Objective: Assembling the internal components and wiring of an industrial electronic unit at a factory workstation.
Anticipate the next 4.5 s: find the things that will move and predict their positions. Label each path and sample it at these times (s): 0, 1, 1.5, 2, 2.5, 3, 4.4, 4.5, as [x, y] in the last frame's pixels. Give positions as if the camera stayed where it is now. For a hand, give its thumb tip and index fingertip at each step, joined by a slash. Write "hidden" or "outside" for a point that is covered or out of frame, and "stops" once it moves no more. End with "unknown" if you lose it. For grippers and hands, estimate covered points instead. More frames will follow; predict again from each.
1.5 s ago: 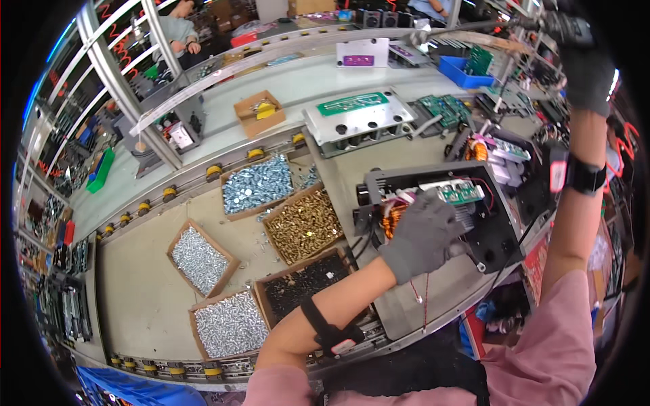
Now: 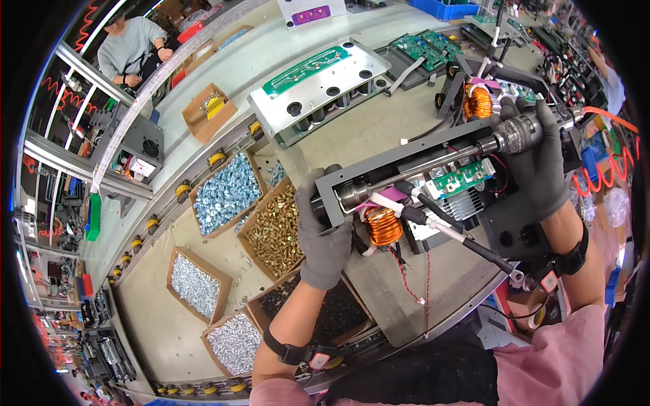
silver pneumatic wrench with long socket shaft: [513, 135] [541, 134] hidden hidden [563, 66] [544, 81] hidden hidden
dark metal chassis with copper coil, circuit board and cables: [437, 193] [428, 208] stops
left hand: [349, 212]/[322, 172] [330, 217]/[303, 189] [432, 72]/[411, 31] [502, 126]/[523, 119] [455, 87]/[440, 57] [451, 88]/[431, 60] [375, 58]/[351, 42] [364, 64]/[341, 49]
right hand: [542, 103]/[520, 99] [584, 113]/[567, 98] unknown

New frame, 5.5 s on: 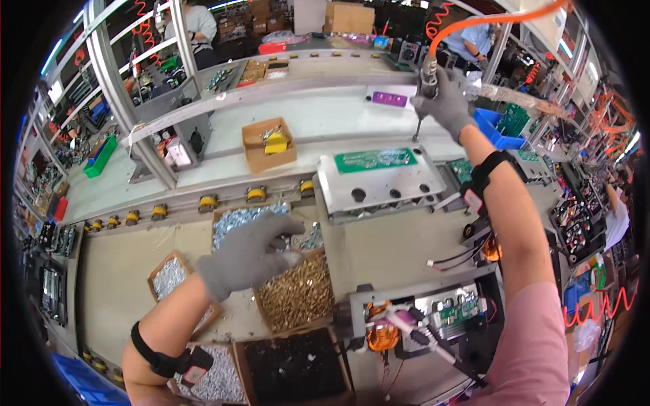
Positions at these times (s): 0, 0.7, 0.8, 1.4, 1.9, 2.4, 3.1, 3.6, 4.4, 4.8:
silver pneumatic wrench with long socket shaft: [429, 83] hidden hidden hidden hidden hidden [427, 101] stops
red pneumatic screwdriver: hidden [543, 371] [543, 371] [540, 392] outside outside outside [578, 316] [559, 287] [555, 262]
small handful of brass screws: hidden hidden hidden [274, 297] [308, 338] [398, 386] [407, 403] hidden hidden hidden
left hand: [293, 260]/[296, 229] [282, 295]/[295, 282] [290, 292]/[291, 280] [279, 304]/[279, 288] [298, 330]/[308, 316] [398, 381]/[406, 387] [431, 390]/[410, 394] [419, 314]/[422, 292] [428, 316]/[434, 280] [427, 292]/[417, 273]
right hand: [418, 100]/[435, 66] [608, 323]/[617, 299] [596, 342]/[601, 326] [539, 362]/[543, 358] unknown

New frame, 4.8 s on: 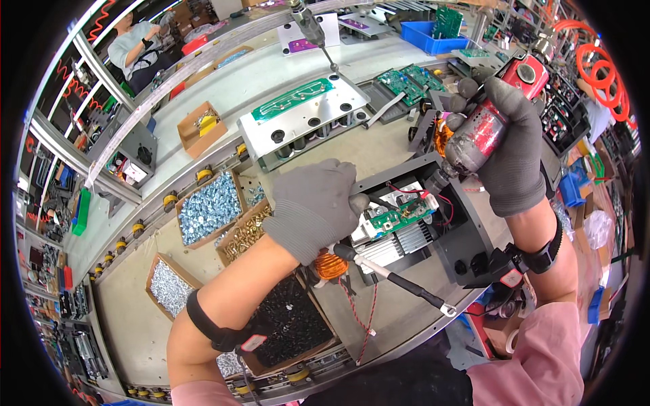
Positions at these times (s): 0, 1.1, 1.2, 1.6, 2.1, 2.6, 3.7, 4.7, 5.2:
red pneumatic screwdriver: [493, 120] [478, 176] [477, 178] [450, 141] [499, 123] [537, 128] hidden hidden hidden
left hand: [360, 204]/[343, 187] [356, 196]/[343, 186] [356, 195]/[343, 185] [353, 195]/[344, 185] [362, 208]/[367, 199] [365, 188]/[371, 178] [400, 164]/[410, 168] [409, 169]/[398, 205] [387, 179]/[377, 195]
right hand: [499, 80]/[471, 83] [482, 180]/[468, 110] [468, 186]/[457, 111] [397, 169]/[389, 106] [512, 95]/[453, 29] [537, 98]/[510, 76] unknown

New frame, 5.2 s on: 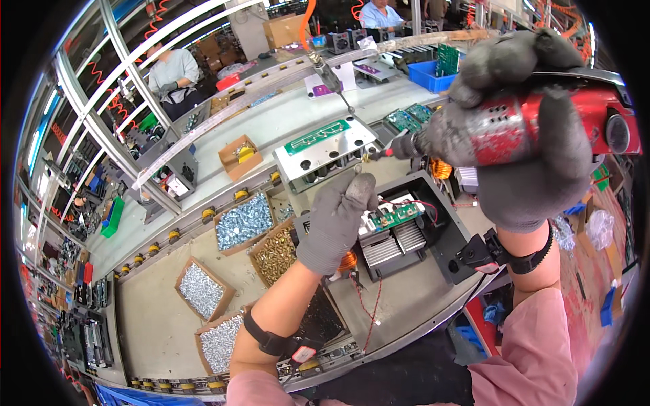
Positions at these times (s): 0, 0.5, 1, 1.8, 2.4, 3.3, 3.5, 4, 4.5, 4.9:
red pneumatic screwdriver: [523, 127] [448, 135] [448, 122] [432, 135] [426, 137] [425, 136] [426, 142] [478, 80] [543, 111] [562, 123]
small handful of brass screws: hidden hidden hidden hidden hidden hidden hidden [388, 154] [434, 148] hidden
left hand: [371, 176]/[371, 192] [386, 199]/[378, 205] [390, 214]/[375, 208] [383, 196]/[379, 198] [356, 214]/[345, 204] [343, 180]/[350, 173] [353, 176]/[360, 169] [389, 141]/[391, 151] [430, 131]/[436, 149] [467, 127]/[459, 161]
right hand: [576, 119]/[539, 31] [406, 156]/[400, 94] [436, 113]/[427, 111] [421, 123]/[416, 116] [404, 141]/[401, 129] [401, 135]/[399, 129] [404, 140]/[406, 134] [461, 68]/[453, 58] [541, 109]/[533, 68] [563, 117]/[558, 82]

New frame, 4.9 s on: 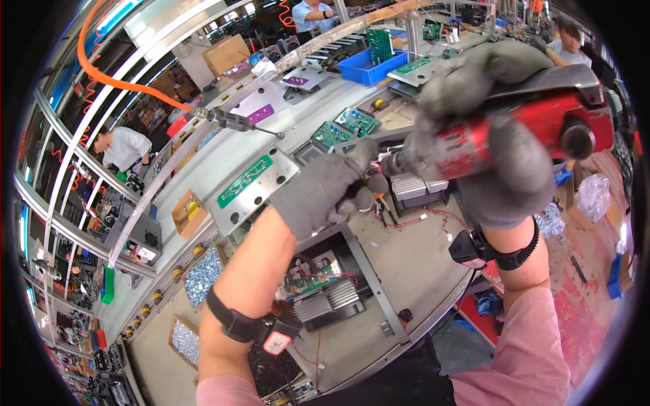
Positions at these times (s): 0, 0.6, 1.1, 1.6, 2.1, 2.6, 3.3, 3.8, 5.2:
red pneumatic screwdriver: [498, 137] [493, 110] [489, 117] [509, 130] [515, 178] [502, 168] [473, 156] [462, 104] [379, 112]
dark metal chassis with copper coil, circuit board and cables: [416, 185] [416, 170] [417, 166] [416, 172] [397, 202] [392, 198] stops
left hand: [366, 151]/[370, 193] [396, 156]/[394, 131] [396, 162]/[394, 129] [398, 141]/[384, 143] [373, 170]/[360, 168] [373, 163]/[361, 162] [370, 189]/[365, 158] [376, 173]/[360, 163] [374, 166]/[353, 170]
right hand: [495, 127]/[478, 44] [498, 86]/[487, 85] [494, 94]/[481, 94] [521, 109]/[508, 108] [546, 154]/[530, 143] [533, 145]/[517, 123] [489, 128]/[474, 122] [459, 70]/[448, 71] [364, 113]/[356, 107]

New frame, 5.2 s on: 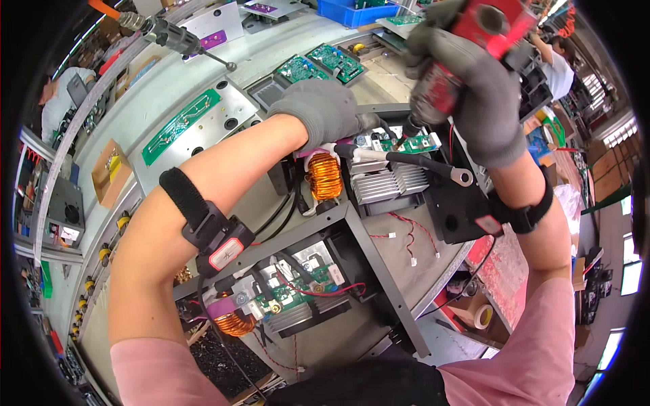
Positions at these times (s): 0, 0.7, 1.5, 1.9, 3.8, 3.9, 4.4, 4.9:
red pneumatic screwdriver: [462, 61] [602, 73] hidden hidden hidden hidden hidden [506, 97]
left hand: [373, 121]/[336, 120] [323, 62]/[338, 64] [389, 92]/[395, 91] [385, 105]/[379, 122] unknown

